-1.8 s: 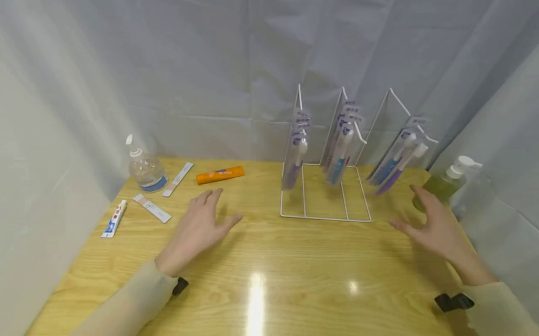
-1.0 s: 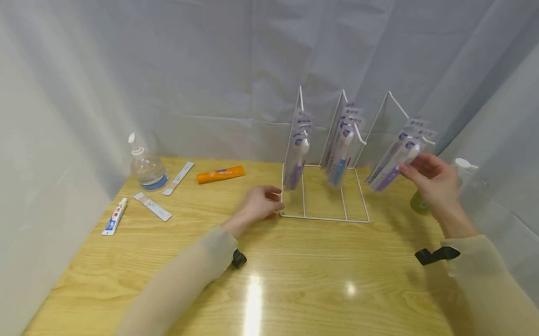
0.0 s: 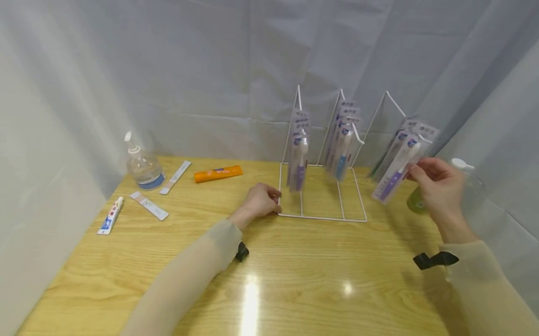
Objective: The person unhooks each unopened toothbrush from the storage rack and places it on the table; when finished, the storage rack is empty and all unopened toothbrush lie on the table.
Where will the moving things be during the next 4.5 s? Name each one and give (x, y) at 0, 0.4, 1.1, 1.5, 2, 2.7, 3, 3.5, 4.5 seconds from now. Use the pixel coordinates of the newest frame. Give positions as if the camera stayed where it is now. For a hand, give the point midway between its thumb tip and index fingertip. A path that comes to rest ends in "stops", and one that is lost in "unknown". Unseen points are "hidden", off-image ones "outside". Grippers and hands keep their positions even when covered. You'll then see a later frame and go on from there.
packaged purple toothbrush: (401, 168) (417, 197) (404, 270) (413, 274) stops
packaged blue toothbrush: (390, 158) (390, 158) (390, 158) (390, 158) (390, 158) (390, 158) (392, 155) (409, 160) (382, 272)
right hand: (399, 166) (414, 187) (389, 248) (398, 249) (400, 238) (392, 158) (390, 155) (406, 159) (369, 248)

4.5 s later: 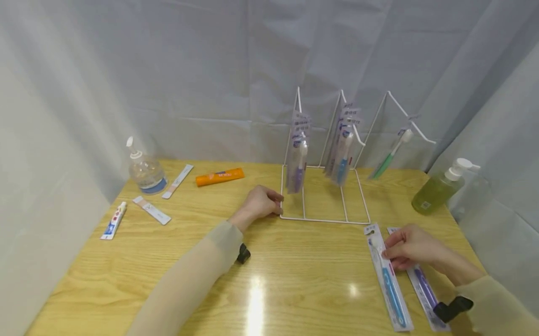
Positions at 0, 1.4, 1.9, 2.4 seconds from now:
right hand: (373, 250) (391, 174) (387, 145) (397, 145)

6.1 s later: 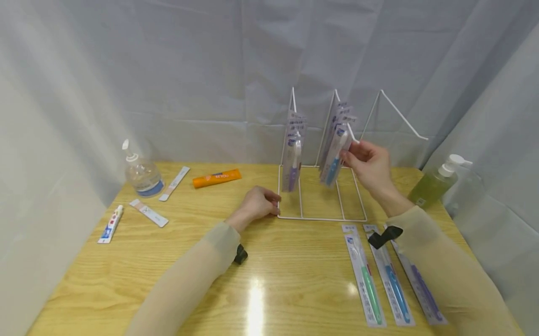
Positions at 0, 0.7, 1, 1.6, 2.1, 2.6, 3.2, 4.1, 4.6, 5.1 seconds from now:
packaged blue toothbrush: (336, 156) (340, 219) (337, 258) (339, 271) stops
packaged pink toothbrush: hidden (333, 145) (333, 145) (333, 145) (333, 145) (333, 145) (330, 145) (350, 168) (324, 244) (316, 270)
right hand: (334, 150) (336, 201) (329, 234) (330, 246) (334, 248) (340, 201) (330, 143) (347, 158) (321, 218) (310, 242)

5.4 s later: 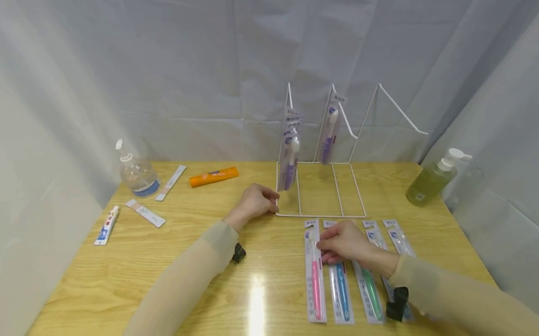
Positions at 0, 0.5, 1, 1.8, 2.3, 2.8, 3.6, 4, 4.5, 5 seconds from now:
packaged purple toothbrush: (330, 132) (330, 132) (330, 132) (343, 132) (327, 201) (291, 262) (292, 272) stops
right hand: (309, 242) (311, 241) (330, 162) (342, 130) (327, 182) (288, 233) (288, 241) (289, 243) (296, 238) (336, 193)

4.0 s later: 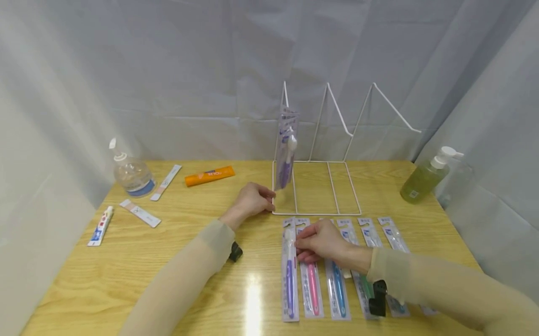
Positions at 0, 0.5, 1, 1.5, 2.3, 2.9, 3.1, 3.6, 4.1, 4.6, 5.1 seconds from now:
packaged purple toothbrush: (286, 160) (286, 160) (286, 160) (286, 160) (295, 158) (304, 171) (298, 204) (266, 263) (266, 271) stops
left hand: (268, 202) (268, 202) (267, 197) (272, 161) (285, 159) (293, 174) (288, 196) (261, 245) (257, 252) (254, 209) (273, 157)
right hand: (286, 241) (293, 236) (332, 191) (345, 191) stops

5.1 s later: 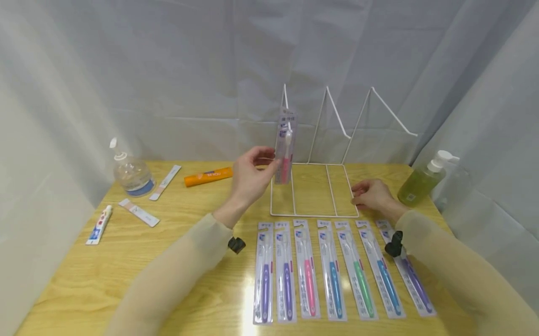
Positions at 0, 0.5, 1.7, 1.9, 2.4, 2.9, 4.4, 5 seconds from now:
packaged pink toothbrush: (285, 154) (290, 152) (243, 261) (243, 266) stops
packaged blue toothbrush: hidden hidden (283, 147) (283, 147) (283, 147) (283, 147) (265, 194) (215, 248)
left hand: (271, 158) (280, 156) (239, 246) (238, 253) (232, 249) (258, 167) (260, 179) (215, 220)

